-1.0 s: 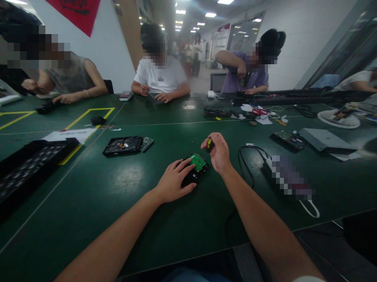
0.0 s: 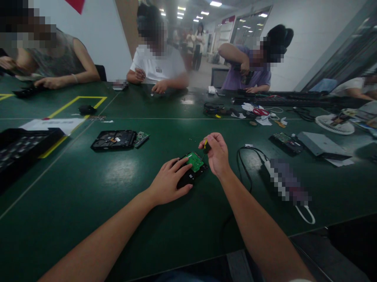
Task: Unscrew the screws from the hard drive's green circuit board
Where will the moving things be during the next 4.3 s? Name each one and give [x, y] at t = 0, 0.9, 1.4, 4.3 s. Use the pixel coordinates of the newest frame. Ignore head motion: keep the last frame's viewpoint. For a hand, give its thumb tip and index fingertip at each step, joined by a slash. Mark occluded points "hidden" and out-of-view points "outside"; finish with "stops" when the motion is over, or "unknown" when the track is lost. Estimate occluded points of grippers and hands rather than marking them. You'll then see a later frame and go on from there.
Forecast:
hard drive with green circuit board: [192, 167] [191, 167] [191, 168] [182, 174]
left hand: [190, 186]/[193, 165] [190, 187]/[193, 164] [190, 187]/[192, 164] [229, 258]/[239, 264]
right hand: [208, 135]/[209, 139] [214, 132]/[211, 139] [219, 131]/[210, 141] [223, 130]/[211, 138]

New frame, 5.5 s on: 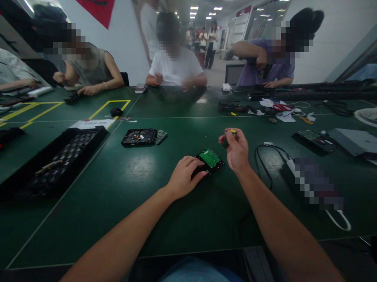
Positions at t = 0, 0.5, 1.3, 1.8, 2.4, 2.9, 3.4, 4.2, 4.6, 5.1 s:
black and yellow screwdriver: [229, 139] [227, 141] [227, 139] [228, 138] [227, 136] [227, 136] [250, 163] [289, 206] [293, 205] [298, 205]
left hand: [205, 172]/[206, 165] [208, 180]/[209, 163] stops
right hand: [228, 131]/[227, 131] [229, 132]/[228, 129] [227, 134]/[229, 127] [222, 136]/[227, 127] stops

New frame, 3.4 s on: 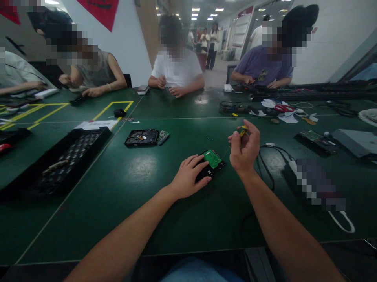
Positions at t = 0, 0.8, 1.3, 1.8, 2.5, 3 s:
black and yellow screwdriver: [252, 164] [290, 207] [295, 207] [299, 206] [285, 202] [232, 142]
left hand: [209, 178]/[209, 162] [214, 140]/[215, 141] [210, 141]/[212, 142] [208, 140]/[209, 139] [211, 137]/[212, 136] [215, 138]/[214, 137]

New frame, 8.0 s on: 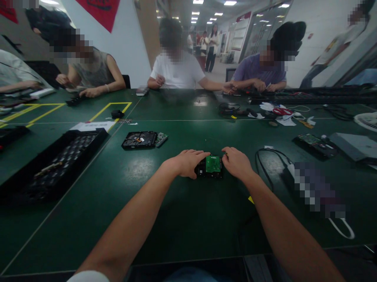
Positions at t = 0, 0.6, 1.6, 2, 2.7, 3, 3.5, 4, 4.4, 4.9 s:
black and yellow screwdriver: hidden hidden [229, 148] [234, 142] [233, 142] [239, 140] [224, 147] stops
left hand: [194, 176]/[211, 153] [195, 177]/[209, 160] [198, 175]/[208, 161] [199, 177]/[204, 156] [204, 182]/[204, 153] [208, 180]/[203, 157] [207, 179]/[210, 167] stops
right hand: [224, 154]/[222, 150] [225, 154]/[222, 150] [229, 151]/[226, 141] [228, 144]/[233, 133] [229, 145]/[236, 129] [232, 143]/[244, 129] [218, 151]/[228, 135] stops

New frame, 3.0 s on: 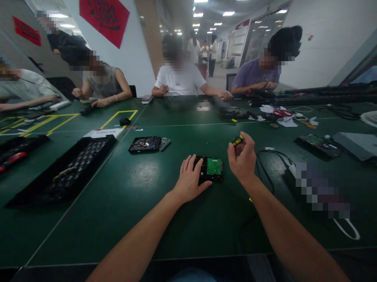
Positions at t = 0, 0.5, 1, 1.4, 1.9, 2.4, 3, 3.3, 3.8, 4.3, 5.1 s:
hard drive with green circuit board: [210, 169] [208, 168] [208, 169] [208, 169] [208, 169] [208, 169] [208, 168] [208, 168] [208, 166] [206, 164] [205, 163]
black and yellow screwdriver: [236, 143] [223, 149] [221, 149] [222, 150] [223, 150] [222, 150] [222, 151] [223, 150] [210, 145] stops
left hand: [209, 181]/[203, 159] [208, 180]/[210, 169] stops
right hand: [230, 145]/[240, 132] [216, 153]/[226, 138] [216, 153]/[224, 138] [216, 154]/[224, 139] [217, 154]/[224, 138] [217, 154]/[222, 137] [217, 155]/[221, 138] [218, 151]/[217, 141] [209, 138]/[205, 138] [212, 141]/[207, 141] [209, 138]/[208, 138]

